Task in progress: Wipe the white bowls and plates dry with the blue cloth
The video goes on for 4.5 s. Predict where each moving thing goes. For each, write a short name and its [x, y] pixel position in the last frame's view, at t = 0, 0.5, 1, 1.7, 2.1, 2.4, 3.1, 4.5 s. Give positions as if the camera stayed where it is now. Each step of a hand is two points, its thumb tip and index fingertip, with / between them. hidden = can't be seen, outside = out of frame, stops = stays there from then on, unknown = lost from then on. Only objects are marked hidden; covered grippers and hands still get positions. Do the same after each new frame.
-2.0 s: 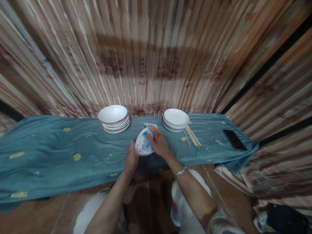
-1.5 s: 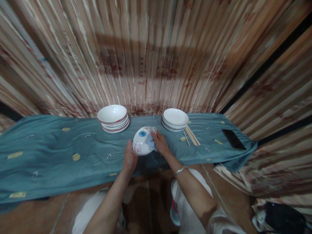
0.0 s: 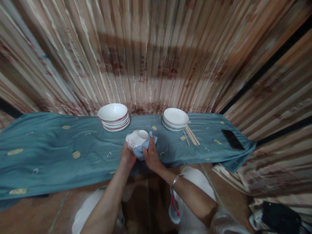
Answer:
white bowl with blue flower pattern: [138, 140] [137, 141] [137, 139] [143, 136] [146, 138] [146, 139] [145, 141] [137, 140]
light blue cloth: [143, 148] [147, 147] [144, 147] [139, 139] [142, 134] [144, 134] [146, 137] [145, 140]
left hand: [128, 141]/[132, 135] [126, 140]/[132, 134] [124, 138]/[134, 132] [127, 137]/[138, 137] [131, 136]/[140, 137] [132, 137]/[142, 137] [133, 136]/[142, 135] [127, 139]/[133, 133]
right hand: [143, 148]/[149, 136] [145, 158]/[147, 143] [144, 164]/[137, 152] [138, 156]/[131, 148] [139, 149]/[134, 138] [140, 144]/[137, 133] [147, 135]/[145, 127] [148, 137]/[149, 132]

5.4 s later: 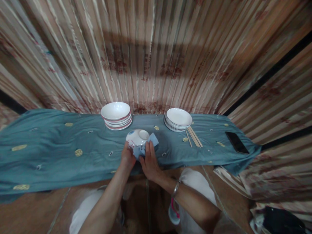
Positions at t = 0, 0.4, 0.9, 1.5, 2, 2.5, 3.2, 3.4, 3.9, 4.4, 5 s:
light blue cloth: [145, 147] [141, 143] [138, 141] [140, 144] [139, 143] [140, 142] [142, 142] [141, 141] [140, 135] [137, 141] [146, 137]
right hand: [140, 157]/[147, 142] [137, 159]/[136, 145] [135, 148]/[136, 136] [140, 146]/[142, 136] [139, 148]/[137, 138] [140, 142]/[141, 133] [143, 153]/[137, 143] [140, 152]/[134, 143] [131, 144]/[129, 135] [136, 129]/[136, 129] [154, 130]/[148, 131]

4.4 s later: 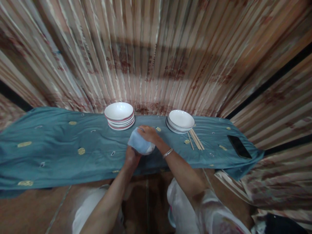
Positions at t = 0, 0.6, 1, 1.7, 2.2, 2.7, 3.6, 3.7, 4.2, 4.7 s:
white bowl with blue flower pattern: [143, 142] [144, 142] [143, 141] [146, 139] [153, 140] [161, 147] [186, 146] stops
light blue cloth: [139, 141] [148, 138] [147, 142] [146, 152] [152, 170] [165, 173] [185, 168] [185, 168] [187, 168] [186, 179]
left hand: [134, 139]/[137, 135] [133, 138]/[140, 133] [135, 139]/[140, 136] [137, 139]/[141, 139] [155, 146]/[152, 144] [161, 160]/[166, 161] [172, 160]/[175, 145] [174, 160]/[177, 146] [176, 161]/[178, 147] [163, 153]/[163, 141]
right hand: [138, 129]/[138, 130] [156, 131]/[150, 132] [156, 140]/[156, 135] [147, 162]/[154, 148] [158, 161]/[152, 161] [170, 157]/[169, 152] [191, 156]/[187, 153] [192, 156]/[188, 153] [195, 155]/[191, 153] [188, 168]/[185, 165]

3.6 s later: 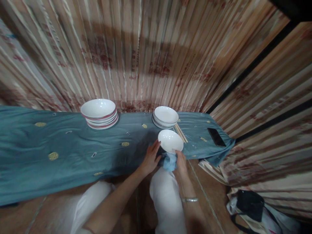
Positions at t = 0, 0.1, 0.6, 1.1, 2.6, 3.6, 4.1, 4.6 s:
light blue cloth: [170, 162] [170, 162] [172, 162] [170, 173] [112, 130] [137, 166] [129, 147] [129, 147]
white bowl with red rim: [98, 109] [98, 109] [98, 109] [98, 109] [96, 112] [123, 144] [128, 148] [125, 146]
left hand: [158, 156]/[160, 141] [159, 156]/[162, 142] [161, 157]/[163, 143] [148, 150]/[148, 138] [101, 136]/[99, 133] [114, 146]/[117, 144] [116, 146]/[121, 142] [113, 143]/[120, 142]
right hand: [175, 150]/[171, 148] [176, 150]/[173, 148] [179, 149]/[175, 148] [172, 162]/[169, 159] [102, 120]/[105, 119] [130, 157]/[130, 154] [133, 142]/[132, 137] [132, 146]/[129, 141]

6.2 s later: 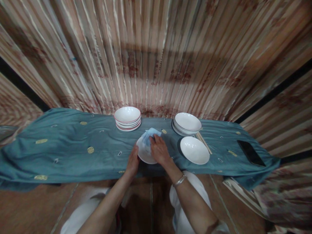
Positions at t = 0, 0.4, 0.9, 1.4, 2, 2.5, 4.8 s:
light blue cloth: [151, 136] [155, 147] [146, 153] [143, 144] [151, 149] [146, 154] [143, 138]
right hand: [152, 145]/[149, 137] [158, 149]/[157, 153] [148, 158]/[144, 162] [143, 152]/[138, 144] [153, 153]/[153, 155] [145, 158]/[143, 158] [147, 139]/[143, 136]

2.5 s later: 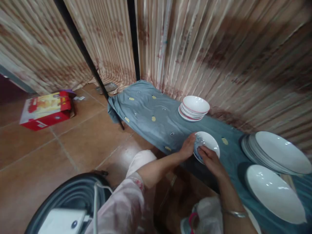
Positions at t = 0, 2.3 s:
light blue cloth: [199, 146] [201, 130]
left hand: [194, 135]/[200, 134] [195, 133]/[194, 131]
right hand: [197, 149]/[192, 148] [205, 134]/[201, 129]

